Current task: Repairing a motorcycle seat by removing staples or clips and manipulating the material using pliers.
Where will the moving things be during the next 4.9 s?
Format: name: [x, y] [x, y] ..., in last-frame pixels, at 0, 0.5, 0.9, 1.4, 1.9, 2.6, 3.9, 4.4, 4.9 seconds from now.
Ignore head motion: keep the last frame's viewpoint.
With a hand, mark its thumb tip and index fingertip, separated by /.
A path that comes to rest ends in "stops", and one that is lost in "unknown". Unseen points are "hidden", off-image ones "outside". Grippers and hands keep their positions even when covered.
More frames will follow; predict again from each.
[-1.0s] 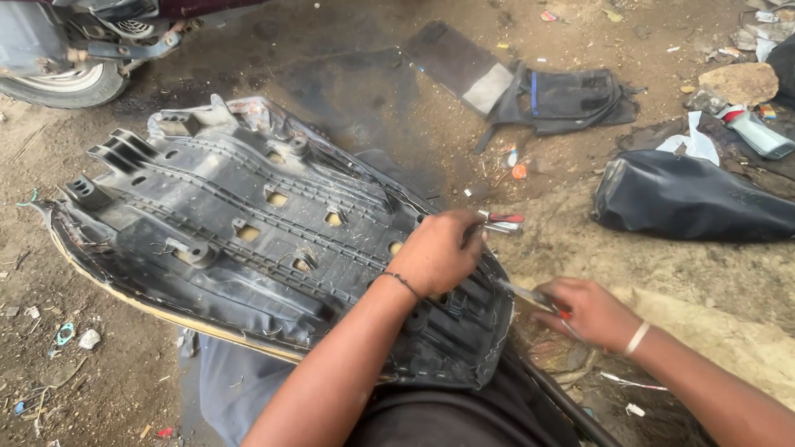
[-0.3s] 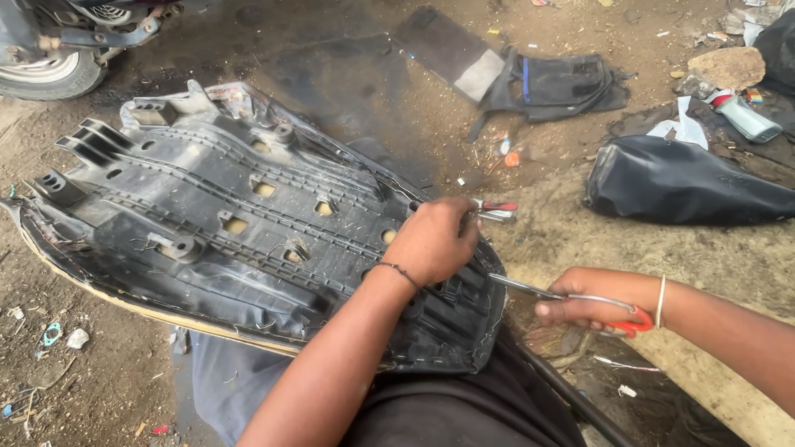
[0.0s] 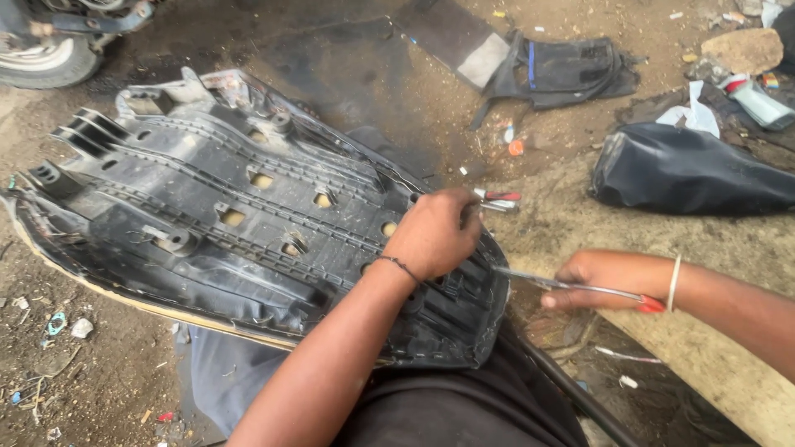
black motorcycle seat: [275, 217] [273, 218] [271, 216] [273, 219] [268, 217] [268, 214] [264, 212] [260, 215] [298, 241]
red-handled scissor-like pliers: [571, 287] [569, 283] [565, 279] [528, 295] [551, 294] [529, 293] [512, 312] [567, 276] [544, 309]
left hand: [474, 216]/[475, 204] [472, 218]/[473, 204] [473, 217]/[474, 202] [472, 220]/[472, 207] [469, 219]/[470, 206] [468, 218]/[471, 203] [469, 221]/[471, 205] [468, 222]/[468, 206] [420, 310]/[433, 300]
right hand: [541, 303]/[573, 310] [547, 307]/[563, 296] [543, 303]/[556, 296] [511, 306]/[517, 288] [538, 314]/[560, 293] [513, 302]/[530, 299] [504, 315]/[522, 302] [555, 280]/[569, 272] [522, 328]/[528, 299]

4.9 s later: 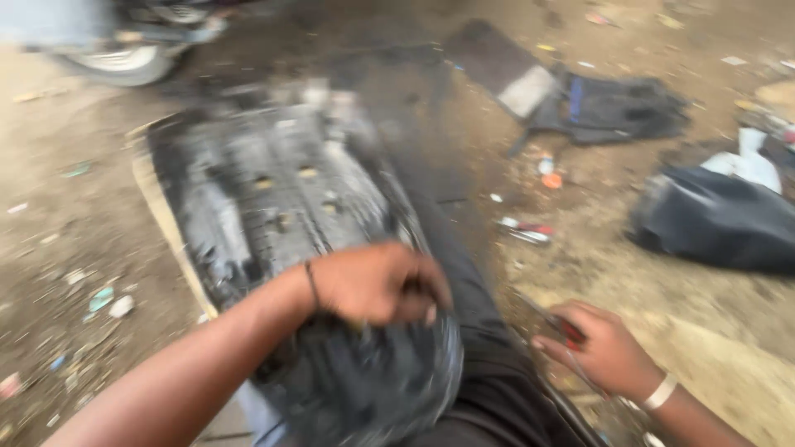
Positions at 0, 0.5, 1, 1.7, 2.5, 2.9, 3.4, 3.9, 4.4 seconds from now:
black motorcycle seat: [311, 242] [281, 255] [264, 266] [259, 261] [245, 248] [260, 248] [277, 298] [233, 289] [244, 288]
red-handled scissor-like pliers: [562, 329] [478, 327] [466, 327] [444, 354] [435, 345] [418, 345] [523, 283] [488, 291] [479, 293]
left hand: [428, 324]/[443, 313] [267, 398]/[273, 358] [298, 417]/[288, 386] [307, 417]/[292, 391] [313, 373]/[302, 345] [318, 367]/[307, 345] outside [231, 431]/[199, 400] [241, 435]/[237, 422]
right hand: [536, 346]/[546, 316] [487, 356]/[471, 309] [478, 353]/[448, 305] [468, 374]/[428, 335] [443, 368]/[415, 319] [414, 362]/[413, 318] [513, 309]/[513, 257] [489, 318]/[474, 262] [478, 317]/[469, 260]

